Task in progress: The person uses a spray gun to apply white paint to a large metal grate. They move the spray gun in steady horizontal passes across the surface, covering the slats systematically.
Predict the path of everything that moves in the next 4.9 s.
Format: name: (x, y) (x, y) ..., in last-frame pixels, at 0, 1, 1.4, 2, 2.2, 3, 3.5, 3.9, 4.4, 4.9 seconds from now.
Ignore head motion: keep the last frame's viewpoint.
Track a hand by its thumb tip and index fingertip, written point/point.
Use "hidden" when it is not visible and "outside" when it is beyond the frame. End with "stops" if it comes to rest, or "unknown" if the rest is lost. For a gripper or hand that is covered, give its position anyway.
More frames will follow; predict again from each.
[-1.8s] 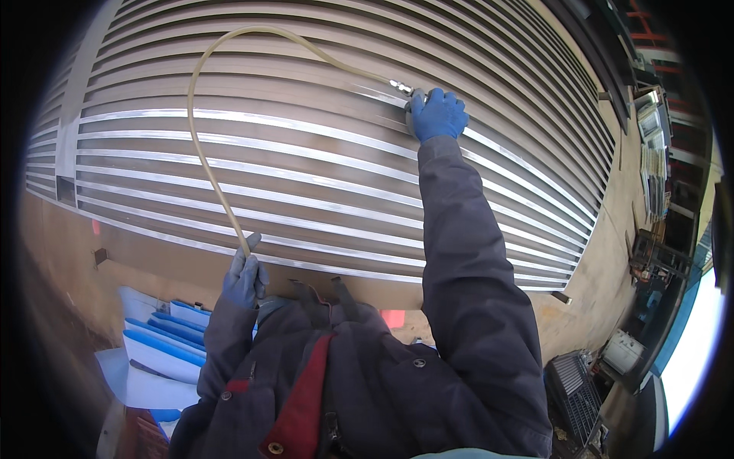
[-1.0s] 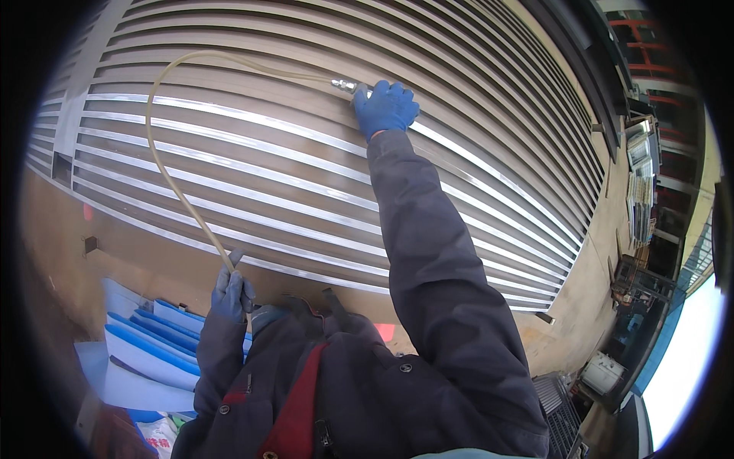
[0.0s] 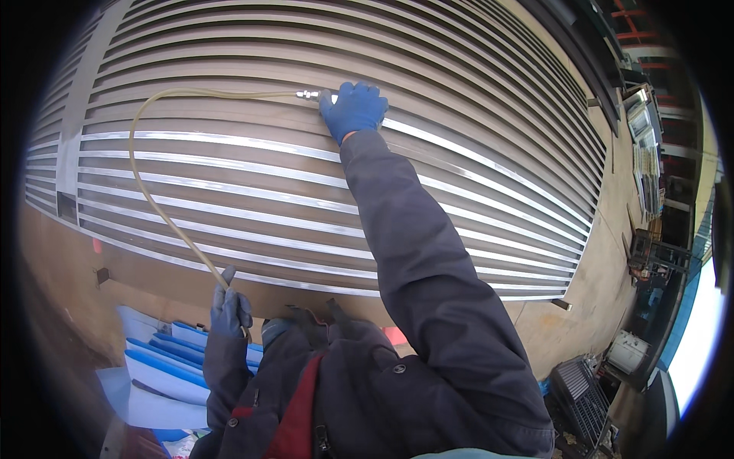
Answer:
pneumatic orbital sander: (335, 102) (334, 100) (413, 121) (327, 115) (401, 123) (431, 151) (322, 137) (424, 146) (402, 147) (443, 151)
yellowish air hose: (132, 138) (134, 140) (197, 126) (133, 138) (193, 100) (216, 112) (125, 154) (210, 124) (181, 139) (235, 108)
left hand: (230, 287)/(234, 269) (235, 284)/(239, 266) (255, 281)/(261, 264) (230, 285)/(233, 267) (255, 281)/(258, 264) (263, 277)/(269, 262) (212, 286)/(217, 269) (240, 286)/(246, 269) (235, 308)/(236, 289) (240, 306)/(241, 286)
right hand: (328, 94)/(352, 95) (328, 94)/(351, 96) (403, 104)/(422, 111) (315, 108)/(337, 106) (392, 114)/(410, 120) (421, 143)/(437, 146) (307, 131)/(334, 121) (417, 134)/(437, 138) (387, 139)/(413, 133) (428, 147)/(451, 140)

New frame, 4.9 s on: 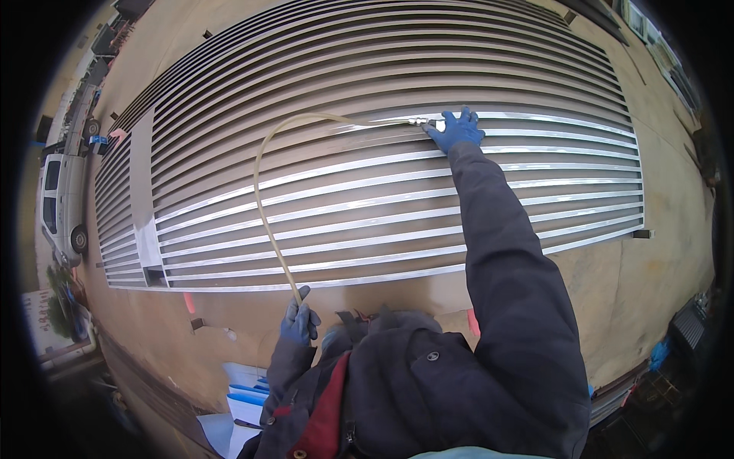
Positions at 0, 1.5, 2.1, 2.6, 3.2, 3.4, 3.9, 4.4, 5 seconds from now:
pneumatic orbital sander: (442, 126) (445, 129) (463, 129) (350, 152) (397, 135) (331, 150) (419, 130) (360, 145) (366, 158)
yellowish air hose: (258, 158) (259, 154) (280, 160) (197, 182) (225, 176) (183, 197) (244, 166) (201, 191) (214, 194)
left hand: (303, 304)/(305, 290) (291, 284)/(298, 275) (296, 283)/(305, 274) (259, 282)/(267, 273) (277, 283)/(283, 270) (261, 291)/(263, 277) (280, 288)/(286, 274) (269, 287)/(274, 274) (269, 294)/(272, 281)
right hand: (424, 129)/(445, 115) (427, 127)/(453, 126) (447, 122)/(471, 122) (337, 161)/(356, 135) (380, 142)/(405, 128) (320, 161)/(341, 137) (401, 136)/(426, 122) (348, 157)/(370, 133) (364, 168)/(368, 143)

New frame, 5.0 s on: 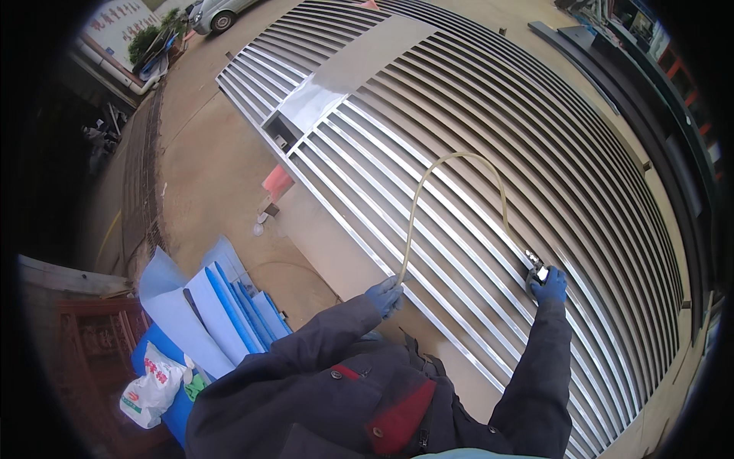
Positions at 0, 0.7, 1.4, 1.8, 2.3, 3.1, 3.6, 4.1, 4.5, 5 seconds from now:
pneumatic orbital sander: (539, 275) (567, 273) (567, 271) (576, 277) (523, 291) (434, 341) (344, 349) (282, 352) (259, 373) (298, 350)
yellowish air hose: (436, 163) (461, 171) (465, 173) (478, 180) (429, 163) (405, 205) (396, 221) (298, 235) (374, 314) (351, 210)
left hand: (401, 288)/(408, 277) (408, 282)/(410, 267) (419, 282)/(423, 271) (417, 283)/(421, 272) (395, 287)/(396, 272) (367, 371)/(366, 359) (317, 371)/(319, 358) (275, 354)/(278, 341) (247, 363)/(254, 349) (286, 350)/(292, 340)
right hand: (532, 280)/(549, 268) (563, 271)/(578, 266) (564, 267)/(577, 264) (573, 274)/(586, 271) (518, 295)/(533, 284) (432, 335)/(433, 331) (339, 345)/(346, 342) (267, 358)/(288, 351) (270, 345)/(272, 347) (287, 347)/(308, 327)

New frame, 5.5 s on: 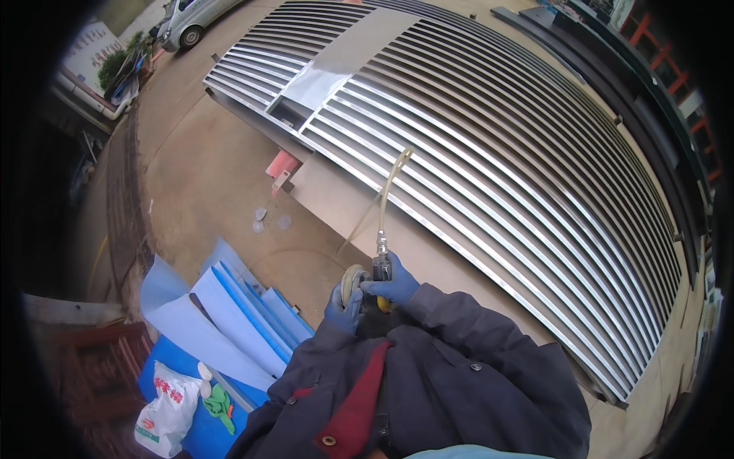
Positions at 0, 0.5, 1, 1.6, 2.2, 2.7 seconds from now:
pneumatic orbital sander: (369, 285) (389, 263) (450, 287) (533, 235) (568, 230) (564, 246)
yellowish air hose: (407, 153) (382, 133) (350, 177) (446, 226) (502, 230) (500, 248)
left hand: (358, 291)/(354, 275) (370, 274)/(378, 260) (385, 236)/(386, 220) (362, 233)/(360, 232) (454, 249)/(457, 239) (445, 240)/(445, 240)
right hand: (362, 285)/(375, 254) (388, 265)/(395, 235) (448, 292)/(450, 269) (527, 246)/(538, 228) (563, 238)/(570, 224) (563, 255)/(568, 238)

